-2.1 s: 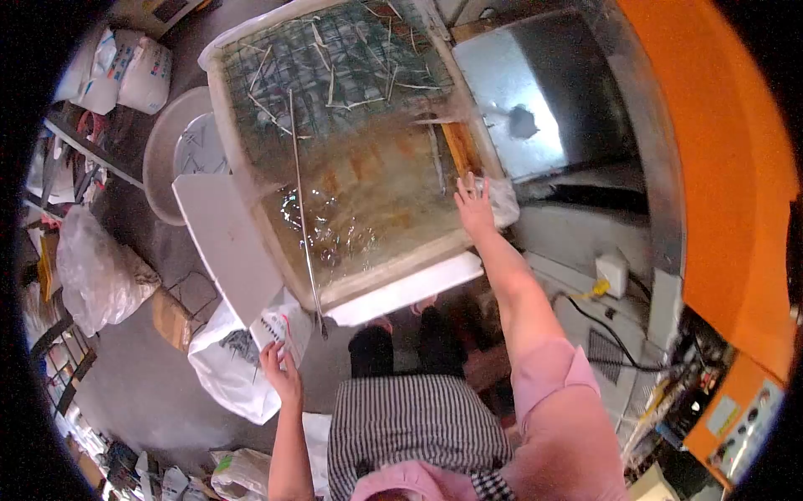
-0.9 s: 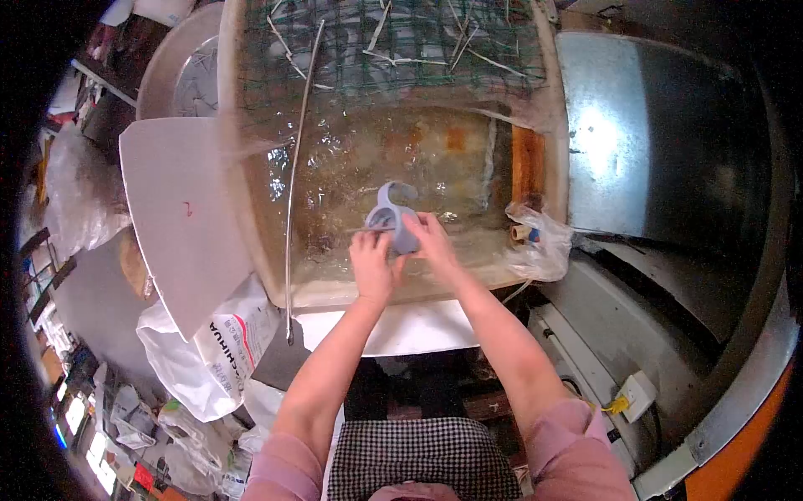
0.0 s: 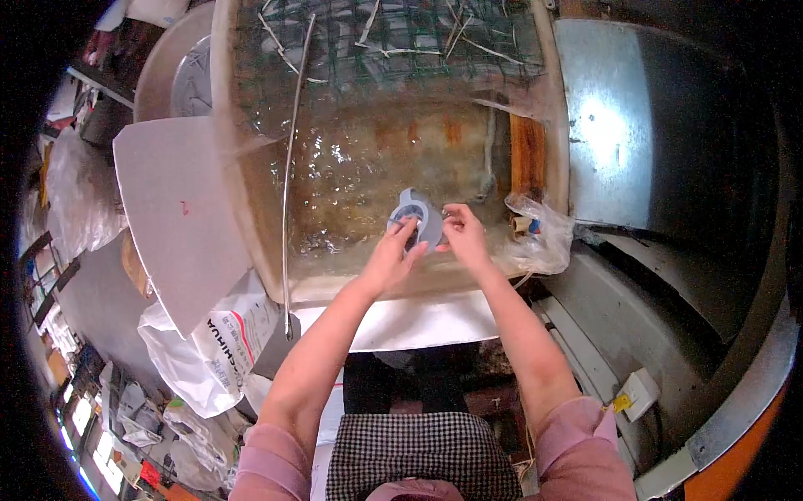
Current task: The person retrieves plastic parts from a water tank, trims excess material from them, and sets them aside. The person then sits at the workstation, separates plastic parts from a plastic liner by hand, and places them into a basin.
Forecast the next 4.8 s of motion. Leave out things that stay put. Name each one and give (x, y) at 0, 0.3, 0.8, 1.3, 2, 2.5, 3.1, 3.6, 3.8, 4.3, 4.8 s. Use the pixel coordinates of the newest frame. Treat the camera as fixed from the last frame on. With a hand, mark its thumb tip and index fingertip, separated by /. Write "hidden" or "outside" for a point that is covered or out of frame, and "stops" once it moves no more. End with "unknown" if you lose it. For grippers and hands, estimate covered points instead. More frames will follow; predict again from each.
gray plastic ring part with handle: (415, 220) (415, 221) (407, 222) (407, 221) (422, 216) (428, 196) (437, 105) hidden hidden hidden hidden
thin gray plastic sprue: hidden hidden hidden hidden (393, 224) (346, 293) (323, 293) (312, 289) (303, 297) (286, 300) (242, 304)
left hand: (421, 251)/(414, 219) (431, 253)/(429, 223) (417, 249)/(419, 237) (422, 237)/(421, 235) (392, 215)/(394, 212) (343, 284)/(346, 282) (314, 285)/(315, 281) (299, 281)/(300, 280) (291, 290)/(292, 289) (276, 297)/(277, 294) (257, 308)/(257, 304)
right hand: (436, 223)/(444, 210) (435, 225)/(436, 219) (421, 231)/(428, 218) (426, 231)/(431, 220) (444, 222)/(451, 212) (423, 202)/(428, 204) (439, 101)/(450, 99) (429, 87)/(427, 85) (404, 87)/(391, 83) (395, 67)/(385, 65) (342, 77)/(338, 69)

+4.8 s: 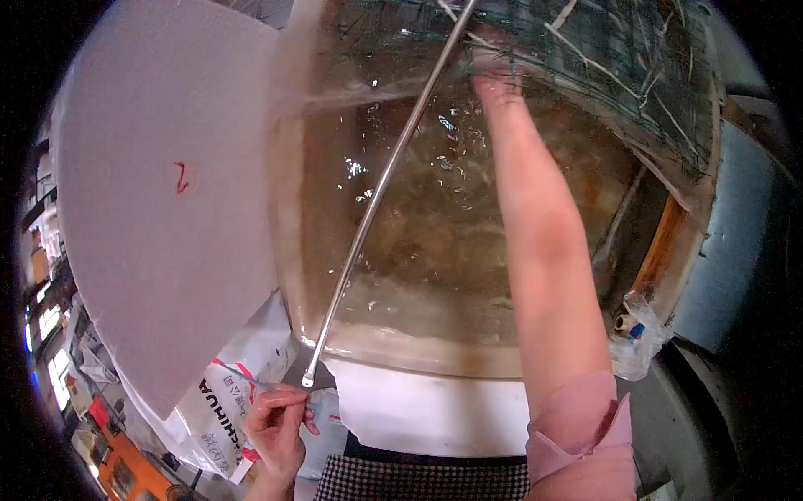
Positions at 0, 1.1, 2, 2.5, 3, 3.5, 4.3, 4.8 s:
left hand: (298, 401)/(299, 398) (155, 474)/(142, 466) outside (160, 463)/(163, 462) (110, 413)/(111, 414) unknown
right hand: (488, 60)/(487, 47) (567, 278)/(566, 276) unknown

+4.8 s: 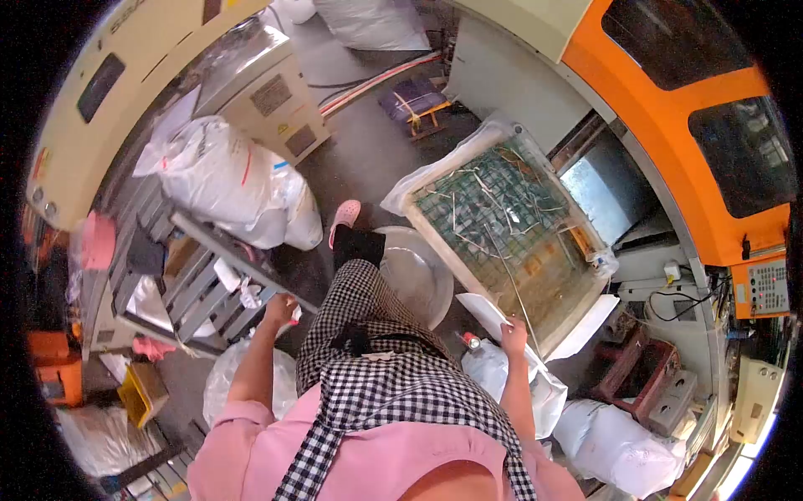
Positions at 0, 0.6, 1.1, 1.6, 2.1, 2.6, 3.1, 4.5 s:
translucent white liner: (442, 164) (442, 164) (442, 164) (442, 164) (442, 164) (442, 164) (442, 164) (442, 184)
left hand: (295, 303)/(294, 304) (303, 153)/(303, 151) (312, 103)/(311, 99) (424, 54)/(428, 52) (439, 87)/(442, 82) (474, 57)/(470, 58) (470, 99)/(468, 100) (448, 168)/(446, 176)
right hand: (501, 325)/(506, 319) (451, 203)/(462, 201) (452, 249)/(461, 262) (488, 197)/(496, 210) (413, 125)/(410, 132) (396, 50)/(393, 50) (380, 126)/(379, 131) (417, 198)/(424, 207)

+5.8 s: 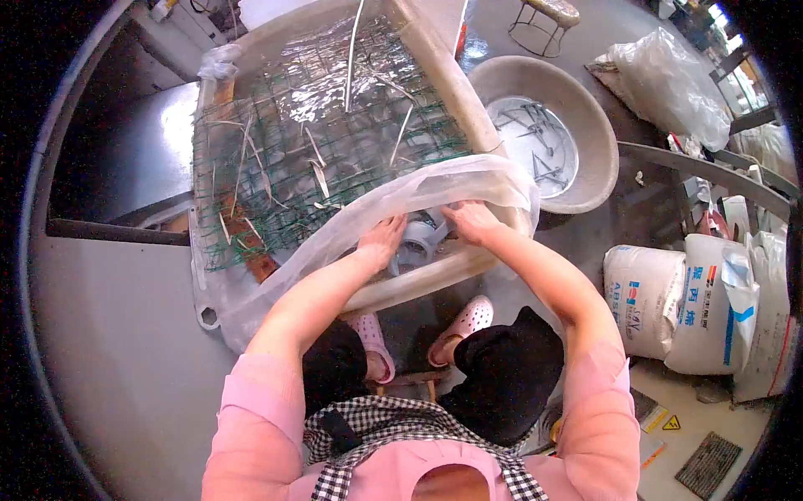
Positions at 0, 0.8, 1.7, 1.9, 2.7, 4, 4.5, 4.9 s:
translucent white liner: (395, 200) (392, 199) (391, 221) stops
bunch of gray plastic handled parts: (418, 238) (418, 238) (427, 231) (433, 211) (422, 186) (550, 138) stops
bunch of gray plastic handled parts: hidden hidden hidden hidden hidden (438, 233) (442, 228) (459, 198)
left hand: (393, 237)/(407, 212) (391, 229)/(384, 222) (370, 228)/(382, 207) (372, 223)/(379, 205) (412, 193)/(416, 179) (426, 221)/(424, 204) (415, 232)/(424, 215) (444, 222)/(432, 187)
right hand: (460, 230)/(446, 209) (449, 229)/(437, 215) (482, 202)/(484, 192) (493, 189)/(496, 181) (418, 175)/(409, 184) (465, 223)/(467, 206) (479, 230)/(469, 199) (483, 241)/(459, 225)

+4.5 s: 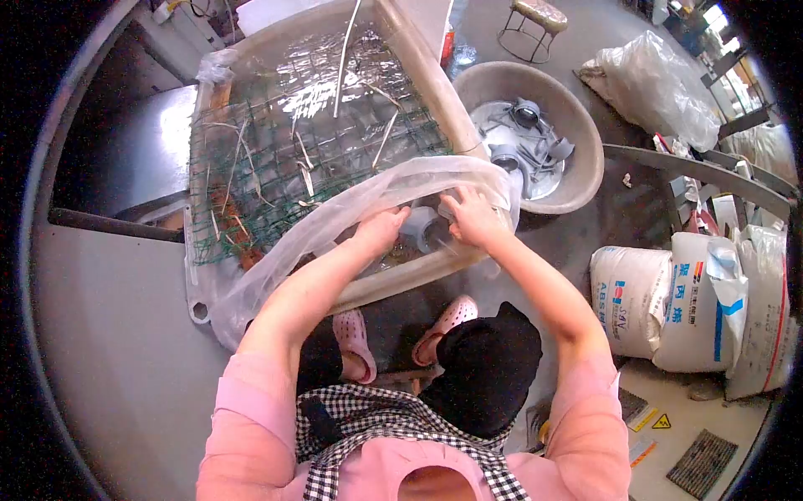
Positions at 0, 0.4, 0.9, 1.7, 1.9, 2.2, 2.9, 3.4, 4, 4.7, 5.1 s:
bunch of gray plastic handled parts: (424, 228) (440, 198) (408, 155) (539, 122) (519, 136) (519, 136) (519, 136) hidden hidden hidden hidden
bunch of gray plastic handled parts: hidden hidden hidden (375, 257) (383, 253) (366, 254) (356, 239) (315, 266) (379, 243) (526, 103) hidden
left hand: (395, 229)/(404, 213) (421, 218)/(410, 185) (392, 187)/(376, 180) (352, 283)/(348, 274) (378, 274)/(371, 261) (368, 272)/(370, 248) (296, 280)/(297, 273) (310, 271)/(310, 257) (288, 293)/(275, 266) (276, 308)/(268, 283) (272, 279)/(266, 256)
right hand: (456, 227)/(446, 197) (456, 235)/(431, 218) (424, 202)/(432, 179) (533, 104)/(533, 123) (475, 149)/(478, 148) (383, 258)/(365, 234) (391, 235)/(385, 223) (326, 279)/(338, 258) (407, 233)/(412, 213) (540, 122)/(531, 130) (492, 310)/(499, 303)

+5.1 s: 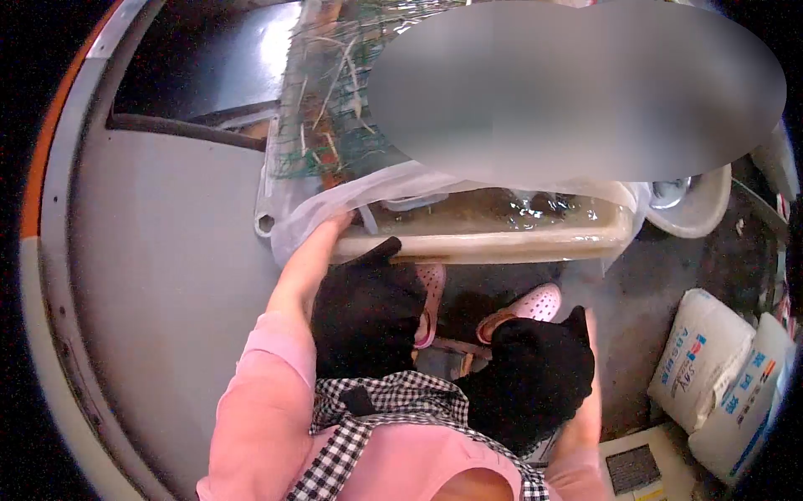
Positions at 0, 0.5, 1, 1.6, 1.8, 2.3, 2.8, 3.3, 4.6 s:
gray plastic ring part with handle: (408, 203) (419, 215) (441, 206) (459, 200) (487, 178) (576, 131) (507, 180) (482, 221) hidden
gray plastic ring part with handle: hidden hidden hidden hidden hidden hidden (365, 218) (423, 192) hidden
left hand: (355, 207)/(354, 182) (373, 224)/(394, 199) (413, 227)/(422, 195) (385, 217)/(380, 197) (335, 201)/(325, 192) (334, 191)/(326, 178) (341, 208)/(345, 199) (414, 200)/(434, 169) (343, 190)/(338, 184)
right hand: (577, 314)/(586, 308) (598, 313)/(606, 310) (582, 131)/(582, 117) (483, 174)/(471, 151) (528, 173)/(521, 140) (613, 142)/(604, 133) (552, 181)/(536, 142) (513, 179)/(451, 134) (474, 214)/(462, 207)

